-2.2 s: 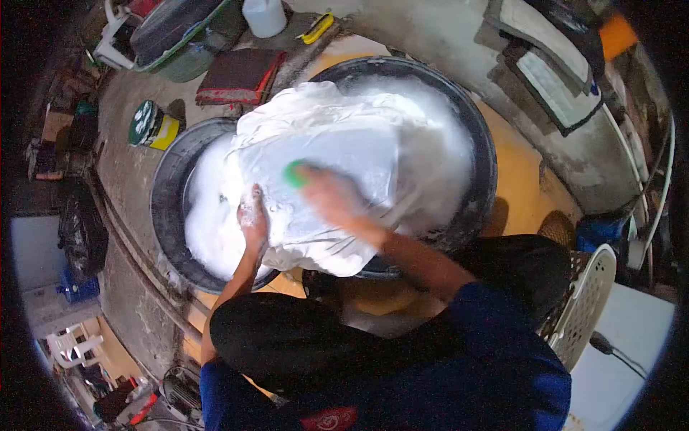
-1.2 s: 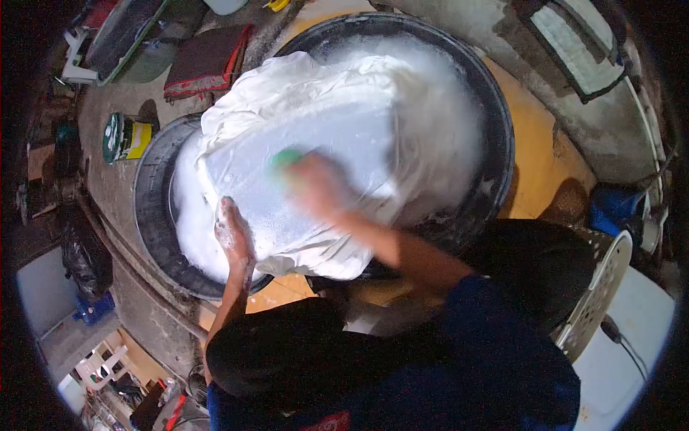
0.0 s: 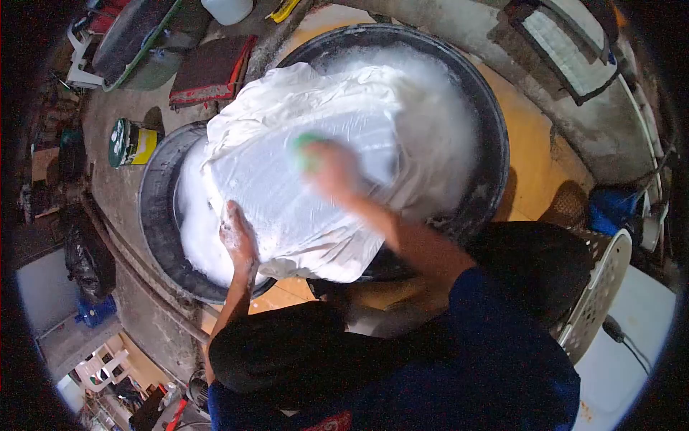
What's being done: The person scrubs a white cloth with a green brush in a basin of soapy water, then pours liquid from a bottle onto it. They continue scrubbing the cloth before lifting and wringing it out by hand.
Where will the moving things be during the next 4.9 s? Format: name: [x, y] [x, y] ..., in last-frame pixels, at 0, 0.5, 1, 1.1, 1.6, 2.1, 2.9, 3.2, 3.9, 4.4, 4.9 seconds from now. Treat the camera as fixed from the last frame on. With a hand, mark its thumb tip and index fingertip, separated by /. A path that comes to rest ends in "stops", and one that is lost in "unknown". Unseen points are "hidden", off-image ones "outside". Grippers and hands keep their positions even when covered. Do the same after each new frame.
white cloth: [304, 170] [306, 170] [324, 173] [326, 175] [320, 172] [323, 171] [309, 168] [315, 167] [301, 161] [314, 164] [316, 170]
green scrub brush: [308, 151] [403, 116] [451, 204] stops
left hand: [230, 203]/[242, 208] [233, 207]/[243, 211] [278, 229]/[284, 221] [316, 240]/[314, 231] [297, 219]/[305, 222] [240, 157]/[229, 149] [191, 114]/[187, 111] [229, 195]/[223, 174] [158, 115]/[154, 117] [388, 240]/[400, 226] [417, 222]/[419, 217]
right hand: [312, 167]/[305, 147] [385, 121]/[389, 104] [445, 183]/[449, 170] [430, 169]/[435, 154] [424, 149]/[426, 146] [369, 115]/[369, 103] [353, 60]/[356, 53] [385, 120]/[390, 108] [410, 94]/[412, 87] [414, 142]/[427, 128] [432, 135]/[438, 122]

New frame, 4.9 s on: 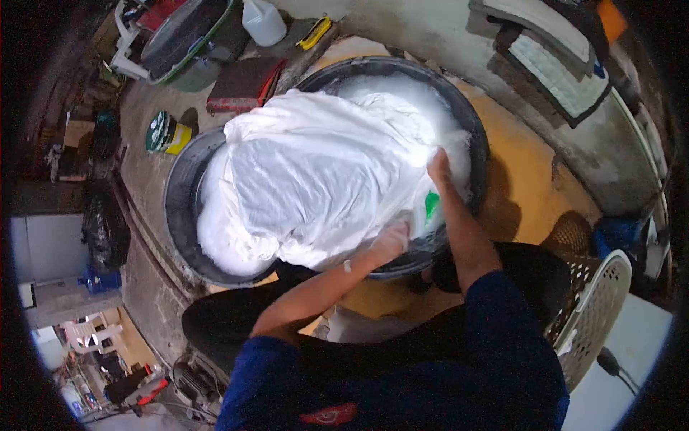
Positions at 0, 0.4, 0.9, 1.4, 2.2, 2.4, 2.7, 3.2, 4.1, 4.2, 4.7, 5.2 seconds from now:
left hand: [402, 230]/[405, 228] [255, 250]/[246, 246] [288, 257]/[288, 252] [254, 248]/[245, 242] [346, 241]/[346, 234] [362, 254]/[359, 247] [332, 257]/[329, 244] [261, 232]/[258, 218] [227, 179]/[225, 167] [256, 172]/[255, 153] [252, 139]/[249, 135] [280, 149]/[281, 131]
right hand: [428, 158]/[435, 146] [413, 198]/[414, 189] [361, 242]/[352, 226] [404, 240]/[394, 236] [381, 219]/[376, 216] [387, 223]/[380, 217] [393, 218]/[390, 215] [392, 219]/[389, 214] [380, 152]/[376, 148] [357, 144]/[354, 133] [341, 134]/[340, 121] [397, 148]/[397, 133]

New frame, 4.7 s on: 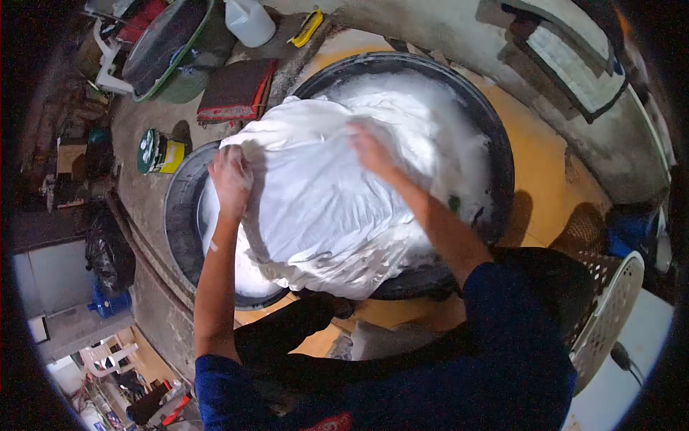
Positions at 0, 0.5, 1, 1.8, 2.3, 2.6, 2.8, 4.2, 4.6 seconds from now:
white cloth: [321, 194] [333, 191] [323, 192] [330, 188] [339, 171] [329, 173] [325, 184] [321, 185] [326, 188]
clear bottle with blue label: hidden hidden hidden hidden hidden [510, 327] [505, 327] hidden [578, 200]
left hand: [251, 160]/[247, 156] [284, 169]/[283, 148] [243, 183]/[228, 166] [234, 158]/[219, 149] [366, 215]/[354, 182] [427, 222]/[429, 198] [412, 226]/[416, 197] [431, 172]/[417, 144] [441, 246]/[448, 230]
right hand: [350, 143]/[347, 128] [410, 152]/[408, 135] [374, 186]/[382, 160] [349, 253]/[344, 248] [622, 268]/[621, 265] [507, 342]/[514, 339] [495, 342]/[509, 331] [505, 340]/[511, 337] [566, 209]/[572, 196]

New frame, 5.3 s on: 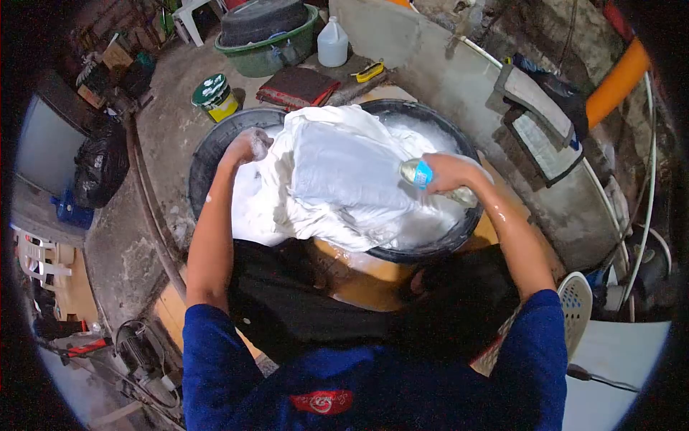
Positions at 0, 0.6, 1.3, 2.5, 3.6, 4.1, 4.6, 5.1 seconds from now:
green scrub brush: hidden hidden hidden hidden hidden hidden [467, 173] [399, 155]
clear bottle with blue label: [433, 178] [488, 193] [492, 205] [530, 208] hidden hidden hidden hidden
left hand: [266, 147]/[265, 145] [272, 146]/[270, 146] [281, 147]/[274, 147] [332, 176]/[333, 165] [424, 238]/[416, 232] [411, 247]/[418, 237] [455, 201]/[453, 161] [304, 146]/[291, 146]
right hand: [429, 190]/[426, 166] [485, 208]/[485, 186] [489, 226]/[489, 205] [522, 214]/[529, 191] [457, 351]/[461, 349] [489, 355]/[493, 353] [470, 184]/[461, 169] [407, 148]/[391, 146]

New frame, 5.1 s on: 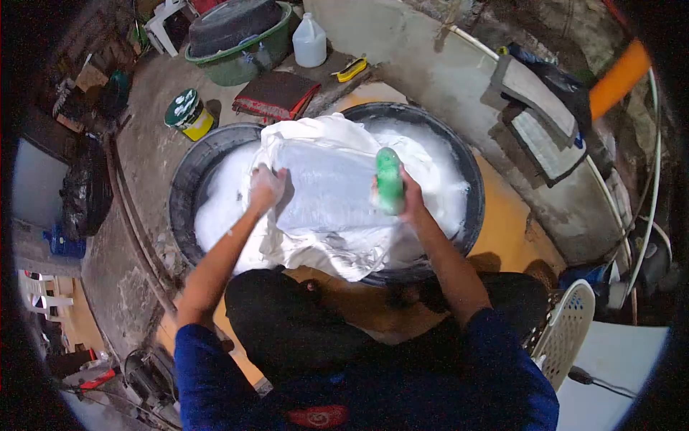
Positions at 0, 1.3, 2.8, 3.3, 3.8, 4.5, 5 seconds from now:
green scrub brush: [389, 180] [315, 195] [376, 188] [339, 186] [293, 211] [344, 183] [309, 195]
left hand: [281, 170]/[267, 170] [288, 176]/[287, 195] [281, 182]/[278, 194] [283, 180]/[281, 195] stops
right hand: [398, 167]/[379, 164] [329, 206]/[332, 186] [372, 187]/[383, 183] [333, 197]/[342, 178] [305, 226]/[303, 200] [345, 194]/[350, 171] [314, 205]/[314, 181]

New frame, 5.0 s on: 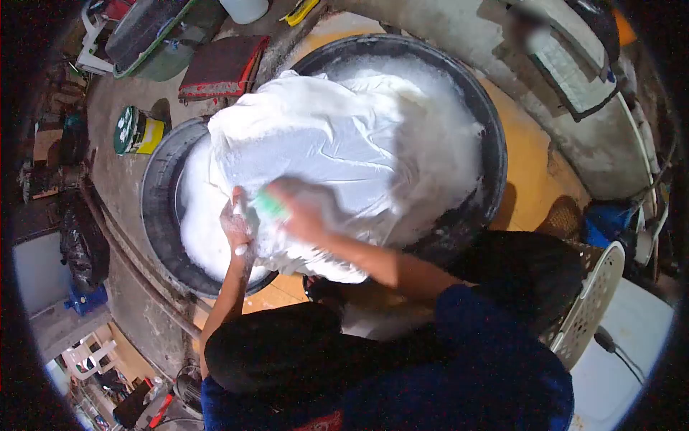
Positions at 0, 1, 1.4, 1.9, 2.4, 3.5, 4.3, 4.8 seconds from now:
green scrub brush: [271, 204] [348, 142] [333, 126] [254, 189] [389, 128] [404, 127] [320, 131] [281, 135]
left hand: [232, 191]/[248, 207] [240, 190]/[247, 205] [240, 202]/[243, 194] [240, 198]/[240, 192] [236, 193]/[247, 208] [238, 192]/[248, 207] [238, 194]/[247, 201] [236, 195]/[242, 206]
right hand: [283, 211]/[271, 186] [344, 154]/[348, 129] [339, 140]/[345, 118] [268, 203]/[258, 178] [380, 124]/[390, 107] [395, 118]/[410, 96] [302, 128]/[293, 97] [268, 142]/[252, 121]

